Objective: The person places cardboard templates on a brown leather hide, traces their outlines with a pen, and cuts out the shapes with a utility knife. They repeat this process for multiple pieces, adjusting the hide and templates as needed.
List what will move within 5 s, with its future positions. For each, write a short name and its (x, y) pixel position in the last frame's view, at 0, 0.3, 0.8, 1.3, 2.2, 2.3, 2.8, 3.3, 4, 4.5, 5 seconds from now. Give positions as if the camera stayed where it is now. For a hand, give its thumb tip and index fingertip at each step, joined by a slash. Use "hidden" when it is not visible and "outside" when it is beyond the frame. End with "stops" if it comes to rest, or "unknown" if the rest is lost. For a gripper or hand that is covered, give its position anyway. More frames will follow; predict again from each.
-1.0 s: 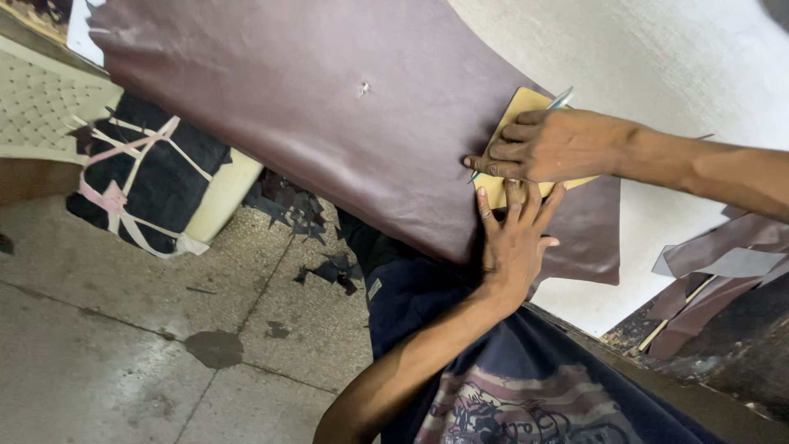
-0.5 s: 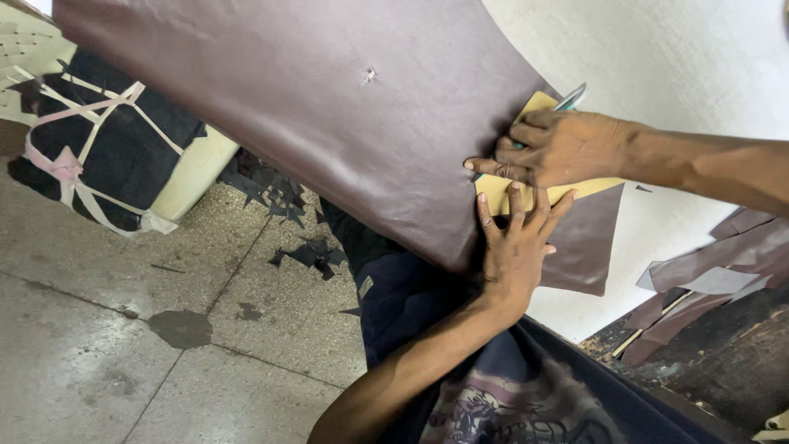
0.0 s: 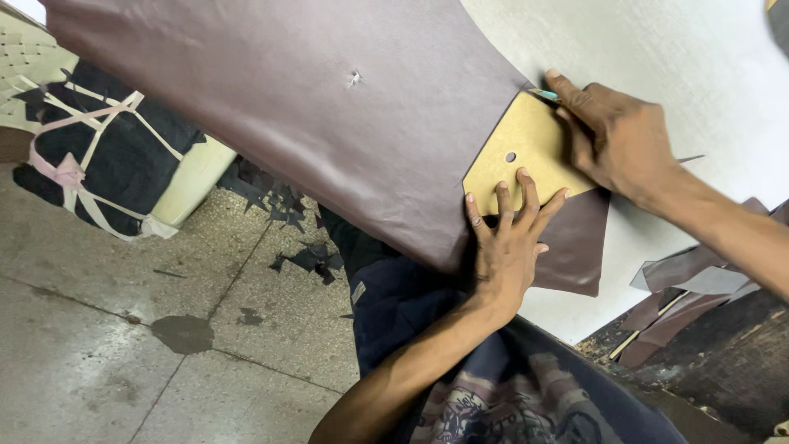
teal utility knife: (551, 97) (535, 94) (622, 150) (696, 199) (478, 226) (476, 222) (480, 240) (531, 251) (699, 142) (661, 216) (591, 189)
yellow triangular cardboard template: (533, 154) (533, 154) (533, 154) (533, 154) (533, 154) (533, 154) (533, 154) (533, 154) (533, 154) (578, 19) (585, 10)
thin pointed leather scrap: (685, 159) (685, 159) (685, 159) (667, 188) hidden hidden hidden hidden hidden hidden hidden
brown triangular leather piece: hidden hidden hidden hidden hidden hidden hidden hidden hidden (555, 179) (538, 189)
left hand: (543, 245)/(565, 189) (546, 244)/(562, 190) (554, 254)/(579, 201) (559, 261)/(594, 210) (503, 175)/(588, 184) (505, 174)/(588, 181) (524, 164)/(590, 168) (529, 161)/(598, 156) (508, 163)/(585, 139) (564, 92)/(618, 47) outside
right hand: (576, 121)/(548, 70) (549, 133)/(544, 68) (600, 184)/(616, 132) (686, 204)/(706, 195) (476, 255)/(497, 213) (472, 255)/(496, 211) (474, 273)/(496, 227) (500, 255)/(491, 214) (674, 168)/(613, 150) (650, 226)/(667, 206) (579, 200)/(589, 201)

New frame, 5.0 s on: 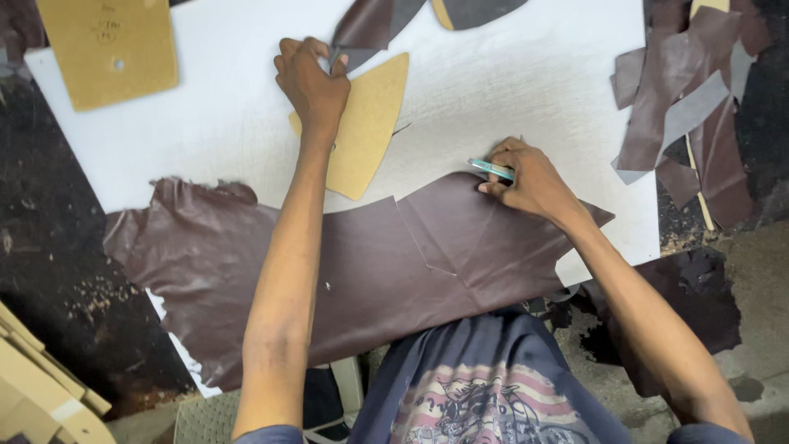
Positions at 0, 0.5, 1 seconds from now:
teal utility knife: (493, 169) (586, 188) (593, 176)
brown triangular leather piece: (449, 218) (517, 212) (562, 180)
brown leather piece with grey backing: (370, 25) (391, 38) (521, 194)
left hand: (343, 66)/(322, 55) (383, 89)/(374, 92) (499, 257)/(515, 237)
right hand: (495, 183)/(501, 176) (567, 159)/(569, 173) (575, 148)/(576, 167)

